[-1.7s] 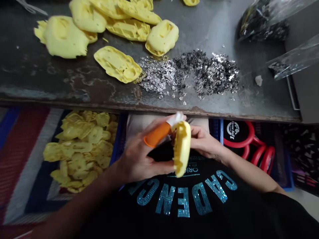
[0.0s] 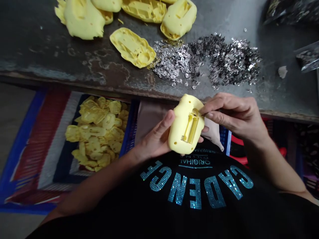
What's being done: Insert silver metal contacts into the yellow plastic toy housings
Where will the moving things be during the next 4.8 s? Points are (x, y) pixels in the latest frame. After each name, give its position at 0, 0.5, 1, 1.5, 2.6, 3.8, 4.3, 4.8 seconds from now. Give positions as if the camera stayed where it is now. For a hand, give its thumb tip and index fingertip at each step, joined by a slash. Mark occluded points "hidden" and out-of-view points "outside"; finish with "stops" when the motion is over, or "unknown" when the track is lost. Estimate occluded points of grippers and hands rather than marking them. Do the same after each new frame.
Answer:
yellow plastic toy housing: (186, 125) (197, 130) (200, 131) (197, 127) (198, 110) (193, 109) (198, 117) (203, 128)
small silver metal contact: (201, 114) (212, 122) (210, 121) (204, 116) hidden hidden hidden hidden
small silver metal contact: hidden hidden hidden hidden hidden (227, 106) (229, 109) (215, 116)
left hand: (177, 111)/(201, 116) (194, 113)/(212, 118) (199, 116)/(208, 114) (194, 112)/(209, 113) (203, 113)/(200, 96) (185, 106)/(196, 101) (189, 110)/(204, 109) (200, 116)/(212, 118)
right hand: (204, 118)/(200, 115) (210, 129)/(215, 119) (204, 135)/(216, 118) (207, 120)/(215, 116) (217, 109)/(217, 90) (230, 105)/(228, 107) (231, 108)/(229, 109) (214, 118)/(210, 117)

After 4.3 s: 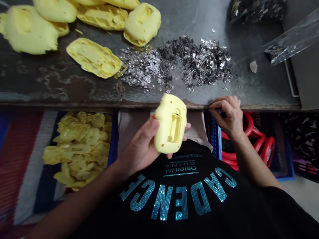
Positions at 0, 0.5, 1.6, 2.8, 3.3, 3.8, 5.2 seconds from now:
yellow plastic toy housing: (170, 123) (177, 134) (172, 133) (173, 123) (144, 128) (136, 121) (170, 141)
small silver metal contact: (209, 109) (184, 122) (181, 119) hidden hidden hidden hidden
small silver metal contact: hidden hidden hidden hidden hidden (177, 89) (181, 129)
left hand: (156, 118)/(179, 113) (167, 124)/(188, 121) (162, 125)/(186, 123) (175, 137)/(174, 124) (135, 125)/(148, 110) (120, 110)/(149, 107) (163, 118)/(183, 122)
right hand: (210, 108)/(209, 110) (183, 123)/(180, 123) (187, 117)/(184, 122) (180, 124)/(175, 97) (166, 109)/(162, 95) (178, 91)/(176, 91) (187, 132)/(181, 133)

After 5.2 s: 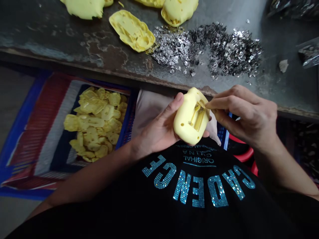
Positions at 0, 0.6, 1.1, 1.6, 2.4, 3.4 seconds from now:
yellow plastic toy housing: (192, 117) (193, 116) (198, 114) (199, 116) (199, 115) (205, 116)
left hand: (193, 91)/(206, 102) (190, 95)/(208, 102) (192, 98)/(201, 97) (197, 98)/(202, 100) (197, 100)/(204, 98) (209, 127)/(202, 91)
right hand: (210, 111)/(205, 110) (210, 117)/(201, 113) (212, 111)/(209, 109) (211, 108)/(213, 112) (215, 110)/(210, 110) (204, 116)/(204, 88)

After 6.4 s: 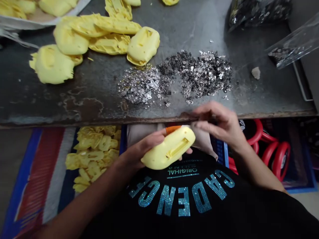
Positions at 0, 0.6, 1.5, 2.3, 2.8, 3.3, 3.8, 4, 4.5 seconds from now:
yellow plastic toy housing: (168, 148) (149, 135) (166, 161) (171, 159) (179, 159) (181, 157) (125, 138) (102, 130) (129, 131)
small silver metal contact: hidden (186, 108) (183, 134) (187, 137) hidden hidden hidden hidden hidden
small silver metal contact: hidden hidden hidden hidden hidden hidden (169, 105) (170, 103) (181, 103)
left hand: (164, 140)/(186, 134) (142, 118)/(172, 123) (167, 139)/(191, 128) (171, 142)/(187, 125) (189, 165)/(186, 137) (166, 159)/(174, 145) unknown
right hand: (192, 126)/(191, 118) (187, 110)/(189, 110) (189, 138)/(181, 138) (189, 139)/(184, 130) (189, 142)/(188, 132) (181, 144)/(185, 129) (173, 106)/(172, 108) (171, 100)/(169, 102) (181, 103)/(181, 106)

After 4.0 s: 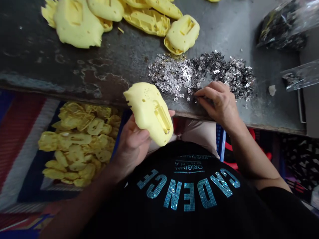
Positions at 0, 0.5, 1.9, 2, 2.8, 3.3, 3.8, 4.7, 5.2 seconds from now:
yellow plastic toy housing: (150, 113) (166, 119) (205, 150) (205, 152) (209, 150) (215, 146) (214, 143) (183, 137) (204, 149)
small silver metal contact: (195, 99) (207, 101) (213, 139) (213, 141) (218, 143) hidden hidden hidden hidden
small silver metal contact: hidden hidden hidden hidden hidden hidden hidden (192, 123) (211, 137)
left hand: (146, 122)/(161, 106) (157, 124)/(174, 110) (203, 143)/(214, 142) (204, 144)/(215, 143) (206, 141)/(219, 140) (214, 155)/(211, 130) (210, 161)/(207, 144) (170, 132)/(190, 125) (196, 147)/(209, 137)
right hand: (199, 97)/(193, 98) (206, 102)/(205, 104) (217, 141)/(210, 139) (219, 143)/(211, 140) (224, 147)/(217, 145) (217, 147)/(217, 122) (214, 145)/(217, 118) (196, 121)/(199, 124) (213, 136)/(213, 138)

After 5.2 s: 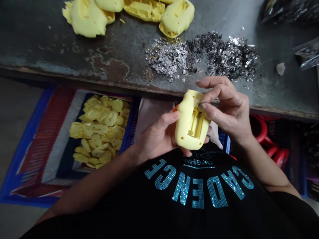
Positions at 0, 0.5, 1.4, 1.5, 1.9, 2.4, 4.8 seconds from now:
yellow plastic toy housing: (177, 18) (177, 18) (177, 18) (177, 18) (177, 18) (177, 18) (190, 20)
small silver metal contact: (198, 107) (198, 110) (193, 113) (194, 110) (195, 113) hidden hidden
left hand: (181, 113)/(201, 112) (188, 114)/(205, 114) (178, 110)/(198, 114) (178, 109)/(199, 113) (186, 113)/(201, 115) (196, 123)/(195, 104) (127, 83)/(129, 73)
right hand: (200, 105)/(201, 109) (199, 111)/(202, 113) (204, 116)/(193, 116) (206, 114)/(193, 113) (205, 118)/(196, 112) (198, 121)/(197, 91) (200, 35)/(195, 6)

